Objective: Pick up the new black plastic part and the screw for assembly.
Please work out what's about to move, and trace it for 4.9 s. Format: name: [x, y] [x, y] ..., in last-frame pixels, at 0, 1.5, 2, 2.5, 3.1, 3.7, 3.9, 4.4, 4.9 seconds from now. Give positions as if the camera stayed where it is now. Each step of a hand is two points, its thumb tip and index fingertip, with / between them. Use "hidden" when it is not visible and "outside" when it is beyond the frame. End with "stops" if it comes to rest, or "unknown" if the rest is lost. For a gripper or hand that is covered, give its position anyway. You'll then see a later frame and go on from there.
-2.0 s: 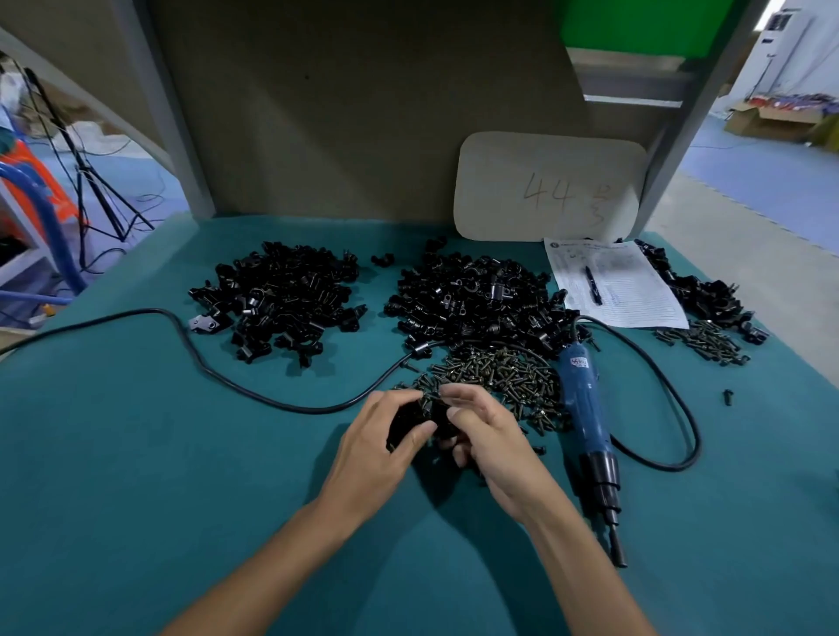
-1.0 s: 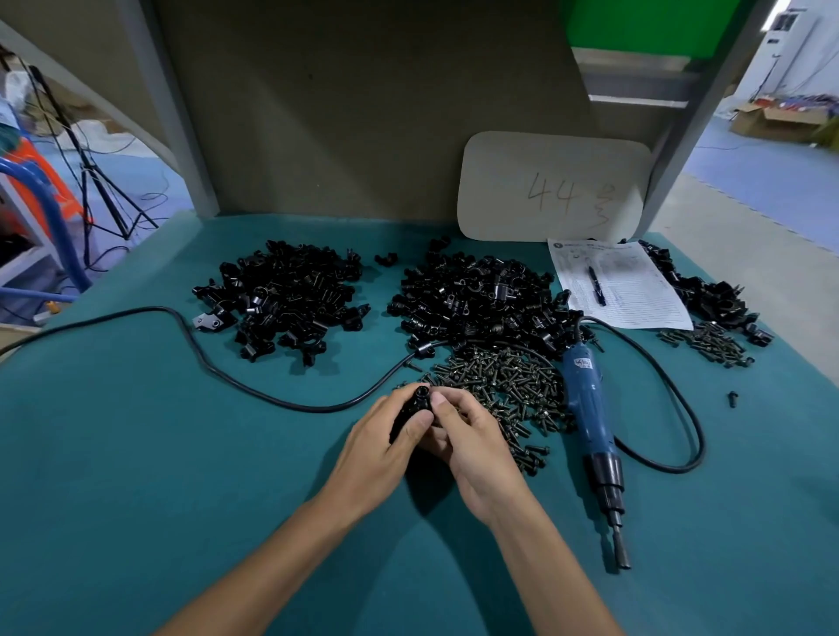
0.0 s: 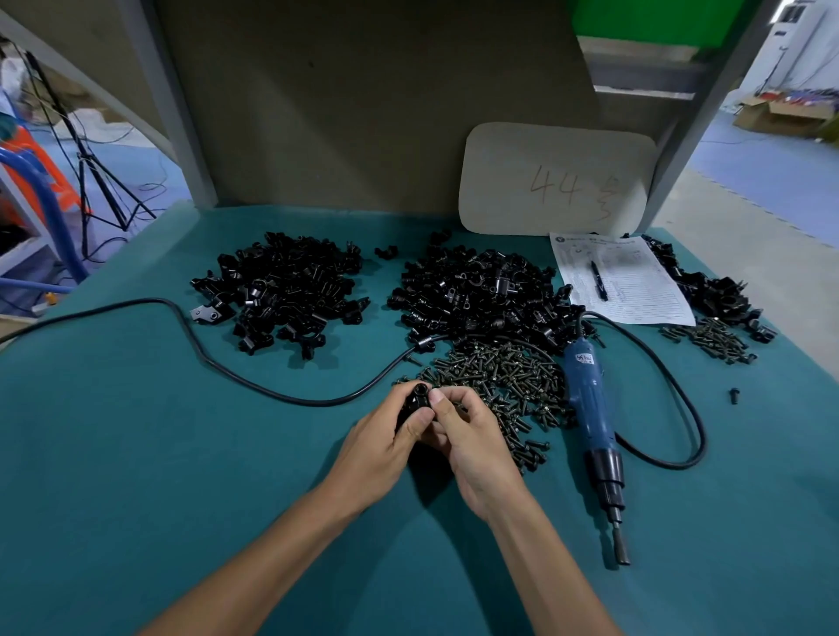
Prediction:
dark metal screw: hidden hidden hidden [503, 370] [439, 398] [436, 400] [435, 395] [436, 399] hidden
right hand: [430, 392]/[423, 398] [526, 387]/[519, 374] [513, 377]/[517, 380] [507, 372]/[508, 376] [448, 400]/[441, 390] [440, 402]/[436, 378] [439, 385]/[434, 377] [436, 392]/[428, 372] [538, 369]/[575, 377]

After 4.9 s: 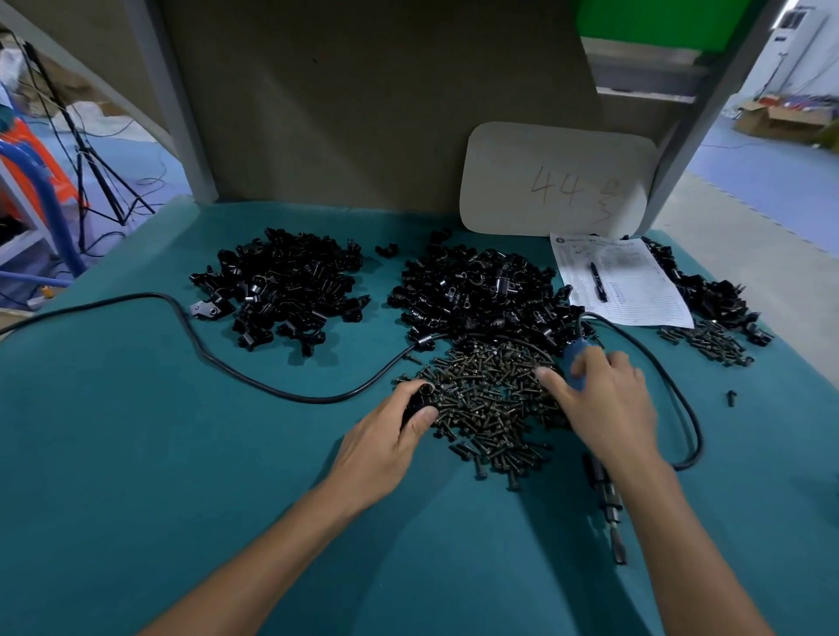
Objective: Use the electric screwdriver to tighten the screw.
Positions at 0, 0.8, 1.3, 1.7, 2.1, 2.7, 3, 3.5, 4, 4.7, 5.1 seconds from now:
blue electric screwdriver: [594, 439] [592, 411] [587, 389] [579, 388] [580, 384] [588, 405] [583, 407] [581, 408] [580, 408] [580, 406] [586, 405]
black plastic clamp: [417, 404] [432, 418] [428, 411] [427, 411] [424, 411] [436, 419] [434, 418] [435, 419] [436, 420] [436, 422] [428, 416]
left hand: [434, 409]/[429, 383] [447, 424]/[446, 397] [442, 418]/[437, 391] [441, 416]/[436, 394] [440, 415]/[436, 397] [447, 427]/[443, 399] [445, 425]/[442, 400] [447, 425]/[442, 398] [448, 425]/[443, 400] [446, 428]/[440, 403] [443, 422]/[434, 393]
right hand: [538, 369]/[574, 378] [618, 365]/[593, 380] [595, 350]/[592, 360] [599, 353]/[590, 364] [605, 356]/[584, 365] [619, 376]/[583, 384] [603, 379]/[585, 389] [601, 378]/[583, 388] [600, 379]/[581, 389] [604, 377]/[578, 388] [589, 383]/[578, 387]

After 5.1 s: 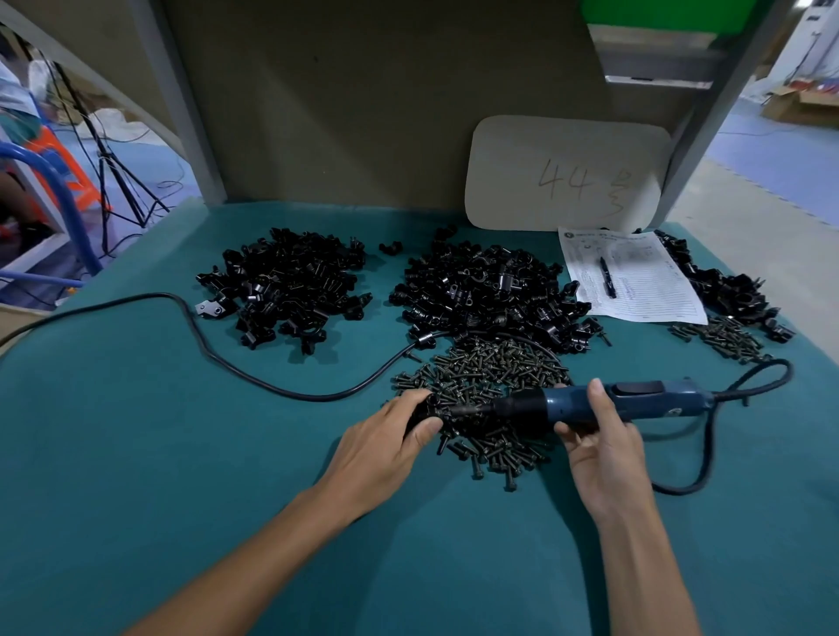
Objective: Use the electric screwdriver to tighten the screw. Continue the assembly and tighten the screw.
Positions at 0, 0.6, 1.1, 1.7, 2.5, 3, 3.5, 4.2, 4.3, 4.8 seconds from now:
blue electric screwdriver: [581, 404] [624, 440] [600, 443] [600, 443] [600, 443] [600, 443] [600, 443] [597, 452] [598, 449] [622, 425]
black plastic clamp: [423, 414] [409, 413] [396, 409] [419, 406] [411, 412] [411, 409] [418, 410] [421, 422] stops
dark metal screw: hidden hidden hidden [498, 409] [456, 393] [446, 389] [439, 400] hidden hidden hidden
left hand: [437, 420]/[431, 391] [438, 416]/[416, 380] [422, 410]/[408, 389] [455, 423]/[427, 378] [436, 414]/[429, 408] [435, 412]/[428, 405] [435, 417]/[427, 399] [436, 422]/[420, 414] stops
right hand: [588, 381]/[578, 385] [604, 394]/[630, 401] [500, 429]/[491, 414] [502, 398]/[496, 403] [461, 395]/[457, 387] [455, 393]/[449, 387] [448, 398]/[437, 397] [555, 392]/[588, 383] [566, 422]/[618, 402] [620, 375]/[622, 383]

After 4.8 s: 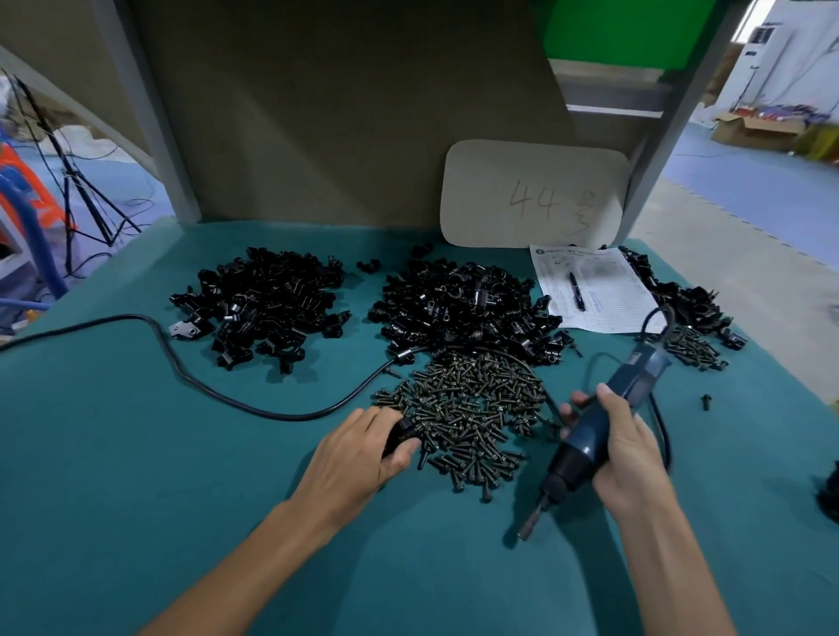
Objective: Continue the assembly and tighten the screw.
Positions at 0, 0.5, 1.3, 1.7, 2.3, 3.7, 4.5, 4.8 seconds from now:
blue electric screwdriver: [593, 433] [570, 425] [560, 419] [550, 421] [550, 426] [545, 425] [553, 432] [521, 433]
black plastic clamp: [401, 434] [401, 433] [405, 440] [410, 441] [416, 451] [413, 452] [404, 449] [413, 438]
left hand: [414, 437]/[400, 430] [414, 438]/[398, 433] [424, 443]/[403, 433] [423, 447]/[405, 435] [428, 458]/[413, 445] [429, 459]/[413, 445] [416, 454]/[401, 444] [422, 451]/[408, 425]
right hand: [589, 385]/[592, 392] [551, 384]/[570, 387] [602, 392]/[574, 391] [594, 393]/[571, 389] [584, 394]/[559, 394] [579, 395]/[555, 394] [556, 397]/[557, 398] [509, 415]/[536, 383]

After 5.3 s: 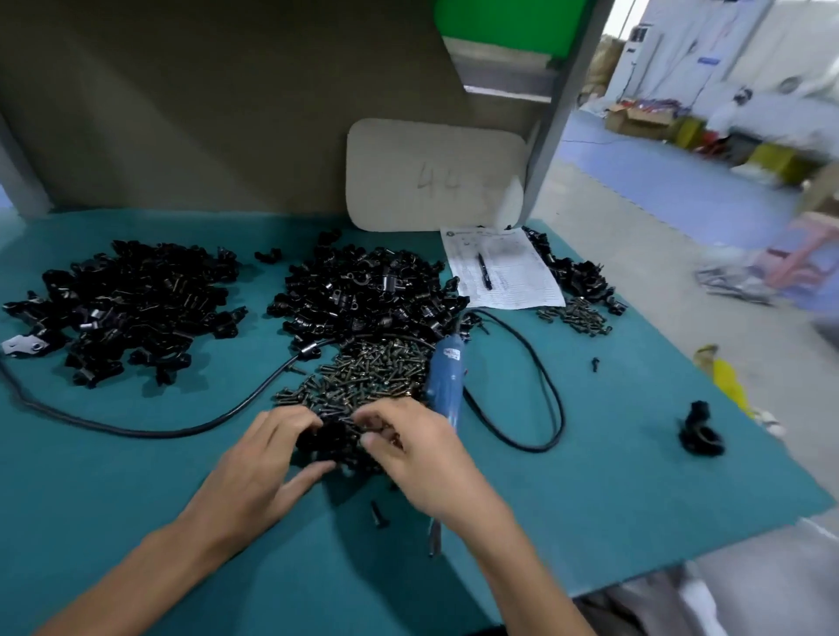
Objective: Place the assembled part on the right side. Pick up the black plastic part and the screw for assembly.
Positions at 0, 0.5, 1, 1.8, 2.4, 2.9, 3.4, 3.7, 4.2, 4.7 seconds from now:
black plastic clamp: [330, 442] [471, 382] [641, 413] [640, 417] stops
black plastic clamp half: hidden hidden hidden [163, 342] [289, 355] [288, 393] [295, 396] [296, 406] [298, 402] [305, 396]
black plastic clamp half: hidden hidden hidden [359, 265] [345, 366] [346, 392] [341, 394] [336, 394] [324, 387] [324, 386]
left hand: [332, 464]/[316, 421] [336, 464]/[316, 393] [271, 402]/[267, 384] [177, 352]/[169, 315] [289, 360]/[282, 346] [293, 381]/[320, 370] [319, 405]/[318, 371] [333, 411]/[332, 371] [327, 400]/[333, 364] [330, 394]/[338, 356]
right hand: [370, 428]/[356, 413] [465, 417]/[467, 395] [624, 416]/[644, 404] [371, 269]/[357, 256] [338, 373]/[342, 336] [350, 390]/[338, 363] [342, 398]/[335, 367] [347, 386]/[326, 371] [331, 385]/[315, 370] [332, 382]/[321, 378]

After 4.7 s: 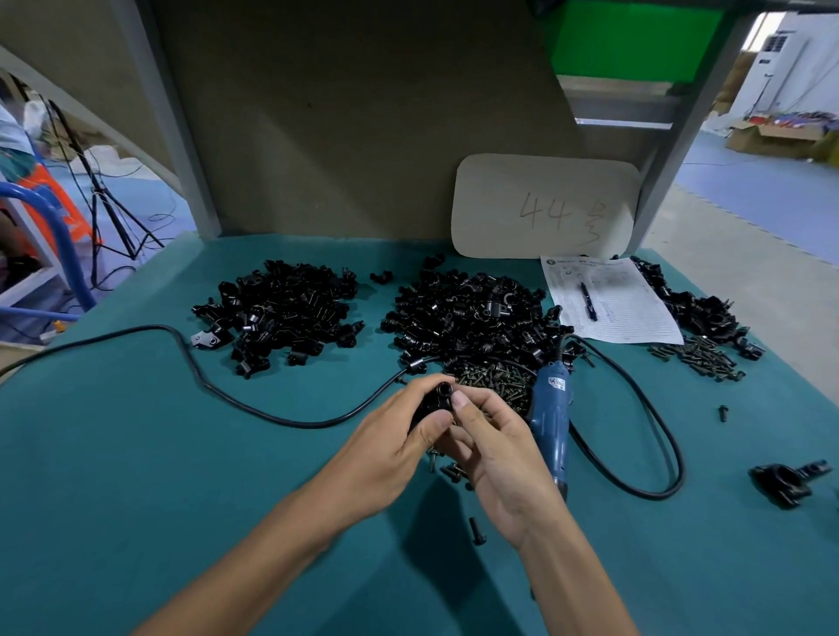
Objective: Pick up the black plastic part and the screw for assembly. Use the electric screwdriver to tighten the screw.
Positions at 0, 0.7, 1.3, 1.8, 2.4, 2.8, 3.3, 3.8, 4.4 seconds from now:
blue electric screwdriver: [552, 449] [552, 449] [552, 449] [552, 449] [552, 449] [552, 449] [552, 449] [546, 455] [586, 437]
black plastic clamp half: [427, 405] [410, 400] [393, 413] [398, 417] [407, 423] [406, 423] stops
black plastic clamp half: [444, 397] [419, 391] [399, 405] [404, 409] [414, 417] [413, 416] [414, 417] [410, 413] [407, 413]
dark metal screw: hidden hidden hidden [448, 446] [421, 416] [422, 414] [423, 416] hidden hidden
left hand: [452, 406]/[458, 372] [426, 403]/[427, 378] [402, 419]/[399, 392] [408, 423]/[405, 395] [414, 429]/[412, 401] [412, 430]/[412, 401] [413, 430]/[416, 403] [412, 424]/[410, 397] [411, 425]/[408, 396]
right hand: [452, 395]/[439, 390] [456, 396]/[449, 401] [460, 430]/[461, 432] [455, 443]/[447, 449] [424, 415]/[418, 419] [428, 412]/[422, 406] [424, 408]/[428, 436] [522, 438]/[571, 402] [565, 405]/[572, 404]

